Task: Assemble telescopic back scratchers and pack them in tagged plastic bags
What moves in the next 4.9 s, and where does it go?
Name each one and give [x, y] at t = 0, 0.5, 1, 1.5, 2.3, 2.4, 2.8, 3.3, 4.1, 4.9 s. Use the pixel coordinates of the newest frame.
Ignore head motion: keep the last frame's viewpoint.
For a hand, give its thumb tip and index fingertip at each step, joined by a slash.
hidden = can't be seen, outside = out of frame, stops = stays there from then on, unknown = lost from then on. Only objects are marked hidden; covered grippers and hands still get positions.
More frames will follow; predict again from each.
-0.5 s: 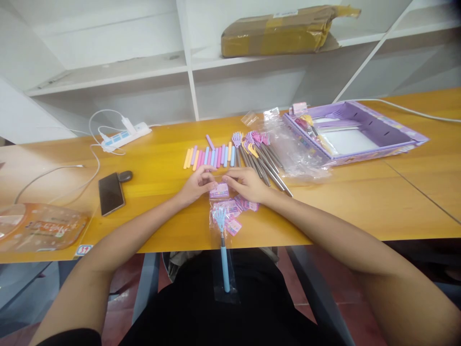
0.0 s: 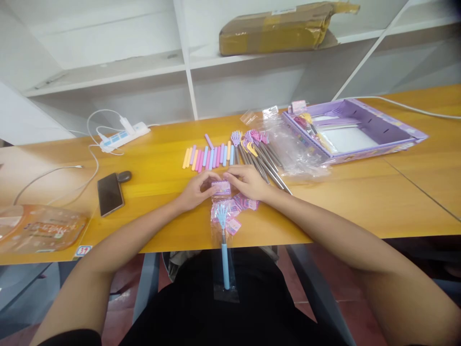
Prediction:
blue back scratcher in tagged bag: [224, 240] [225, 242] [225, 243] [225, 246] [214, 189] [211, 182] [251, 104] [310, 124] [312, 129] [312, 129]
left hand: [218, 188]/[220, 181] [219, 190]/[216, 173] [222, 198]/[220, 187] [222, 197]/[216, 189] [204, 165]/[198, 163] [198, 160]/[193, 159] [190, 156]/[196, 156] [195, 160]/[201, 160] [192, 168]/[196, 170] [184, 164]/[183, 158]
right hand: [224, 175]/[231, 185] [224, 176]/[228, 185] [219, 190]/[224, 187] [228, 203]/[221, 190] [228, 201]/[224, 197] [229, 208]/[223, 202] [260, 135]/[260, 143] [318, 137]/[322, 133] [261, 147]/[271, 155] [256, 160]/[260, 147]

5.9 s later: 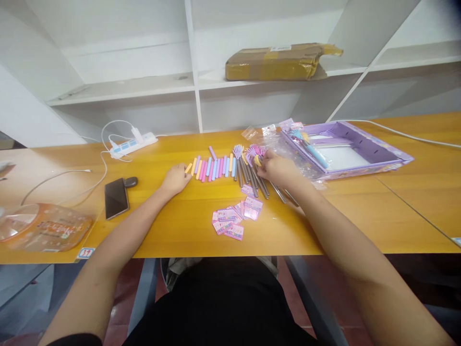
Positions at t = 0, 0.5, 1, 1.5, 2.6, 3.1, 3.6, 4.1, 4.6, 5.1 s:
yellow handle sleeve: [188, 168] [201, 170] [210, 180] [210, 180] [208, 180] [208, 181] [206, 181] [206, 183] [209, 181] [198, 174]
telescopic rod with yellow claw: [259, 164] [274, 166] [246, 167] [245, 166] [244, 166] [244, 167] [240, 169] [234, 174] [236, 172] [230, 171]
left hand: [188, 174]/[188, 171] [200, 173]/[204, 173] [209, 183]/[212, 184] [210, 182]/[211, 185] [208, 182]/[210, 185] [208, 183]/[212, 183] [208, 182]/[212, 183] [208, 183]/[211, 184] [212, 183]/[214, 185] [202, 171]/[197, 173]
right hand: [258, 168]/[260, 170] [275, 138]/[269, 153] [267, 145]/[258, 160] [270, 143]/[261, 158] [264, 150]/[255, 164] [262, 150]/[253, 165] [258, 154]/[249, 169] [246, 161]/[238, 175] [246, 159]/[237, 171] [242, 163]/[246, 165]

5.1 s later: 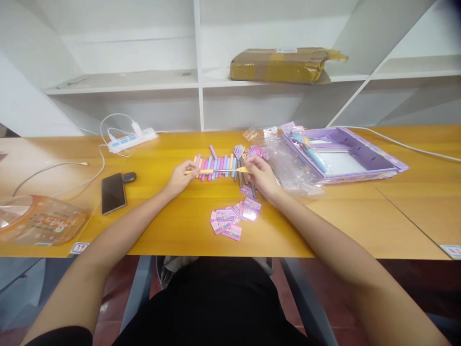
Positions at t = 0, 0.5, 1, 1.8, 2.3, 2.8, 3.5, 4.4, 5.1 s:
yellow handle sleeve: [198, 172] [200, 178] [203, 181] [192, 166] [201, 227] [131, 231] [144, 222] [211, 232] [211, 233]
telescopic rod with yellow claw: [232, 170] [232, 179] [232, 182] [230, 168] [225, 228] [248, 231] [253, 226] [236, 232] [237, 233]
left hand: [202, 169]/[197, 171] [207, 181]/[197, 177] [211, 185]/[200, 182] [202, 169]/[190, 167] [201, 229]/[206, 230] [141, 226]/[136, 231] [140, 224]/[145, 224] [212, 233]/[212, 231] [208, 236]/[206, 237]
right hand: [244, 163]/[246, 165] [236, 170]/[239, 176] [235, 172]/[235, 178] [233, 174]/[236, 167] [239, 230]/[234, 229] [361, 230]/[349, 227] [368, 233]/[360, 227] [253, 233]/[247, 235] [252, 230]/[254, 243]

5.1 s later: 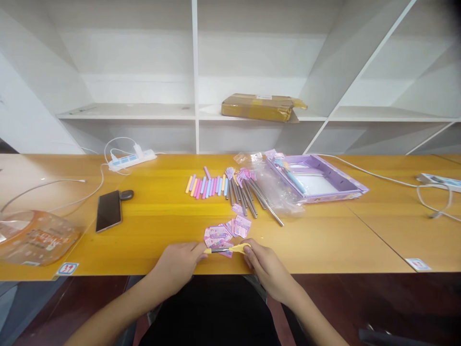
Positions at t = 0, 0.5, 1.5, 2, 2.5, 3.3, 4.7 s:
yellow handle sleeve: [205, 251] [156, 233] [153, 245] [138, 238] [197, 231] [195, 235] [145, 236]
telescopic rod with yellow claw: [230, 250] [243, 230] [249, 238] [242, 226] [221, 225] [219, 232] [245, 227]
left hand: [203, 253]/[200, 255] [152, 233]/[147, 240] [156, 246]/[152, 248] [140, 241]/[141, 238] [198, 234]/[197, 231] [198, 239]/[197, 235] [140, 238]/[136, 242]
right hand: [244, 246]/[246, 260] [322, 226]/[316, 233] [327, 230]/[331, 239] [325, 221]/[320, 224] [238, 225]/[236, 227] [235, 234]/[232, 235] [323, 227]/[318, 224]

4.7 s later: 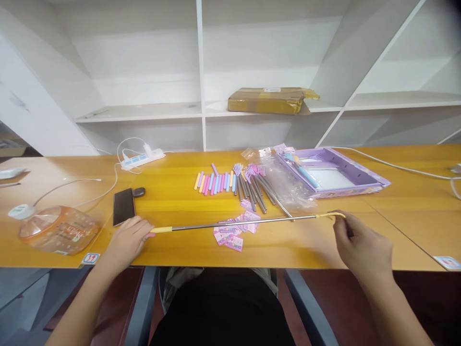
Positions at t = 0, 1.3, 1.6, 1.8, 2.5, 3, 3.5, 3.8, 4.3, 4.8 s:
yellow handle sleeve: [158, 230] [155, 231] [188, 238] [195, 234] [208, 241] [204, 233] [201, 229] [198, 218] [200, 225] [219, 242]
telescopic rod with yellow claw: [255, 221] [265, 224] [248, 227] [245, 223] [236, 234] [230, 223] [226, 215] [214, 200] [210, 198] [244, 222]
clear plastic bag: hidden hidden hidden hidden hidden [277, 173] [272, 169] [280, 152] [190, 221] [202, 232]
left hand: [154, 231]/[150, 235] [150, 234]/[151, 236] [182, 241]/[182, 242] [187, 237]/[188, 237] [207, 242]/[205, 245] [201, 234]/[199, 245] [197, 232]/[198, 241] [192, 229]/[201, 226] [207, 245]/[212, 250] [219, 271]/[220, 276]
right hand: [338, 222]/[333, 219] [361, 227]/[355, 225] [299, 228]/[298, 230] [285, 228]/[286, 233] [252, 233]/[255, 241] [282, 179]/[293, 174] [288, 173]/[290, 170] [304, 162]/[300, 163] [224, 251]/[224, 258] [223, 239]/[223, 247]

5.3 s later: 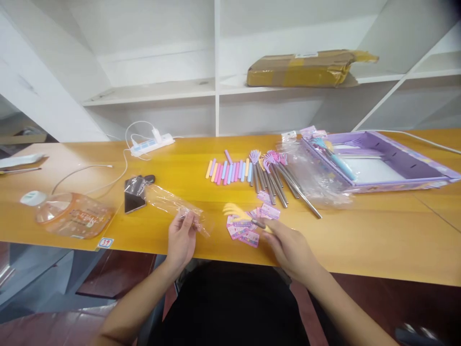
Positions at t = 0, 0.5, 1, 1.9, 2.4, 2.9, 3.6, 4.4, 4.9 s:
yellow handle sleeve: [272, 231] [249, 232] [246, 235] [227, 237] [223, 235] [224, 217] [238, 229] [235, 232] [234, 236]
telescopic rod with yellow claw: [247, 218] [223, 225] [218, 227] [189, 217] [191, 206] [210, 187] [234, 196] [229, 197] [217, 204]
clear plastic bag: [167, 203] [166, 201] [177, 205] [186, 214] [198, 212] [217, 204] [235, 205] [230, 204] [219, 209]
left hand: [192, 211]/[191, 220] [193, 213]/[193, 217] [212, 227]/[212, 231] [219, 231]/[219, 231] [236, 245]/[236, 247] [239, 231]/[243, 229] [240, 242]/[241, 247] [244, 252]/[245, 244] [244, 254]/[242, 251]
right hand: [265, 232]/[256, 224] [248, 235]/[240, 228] [245, 239]/[236, 229] [243, 250]/[242, 246] [242, 253]/[244, 245] [244, 265]/[240, 247] [241, 250]/[241, 246] [244, 244]/[243, 228] [246, 245]/[241, 221]

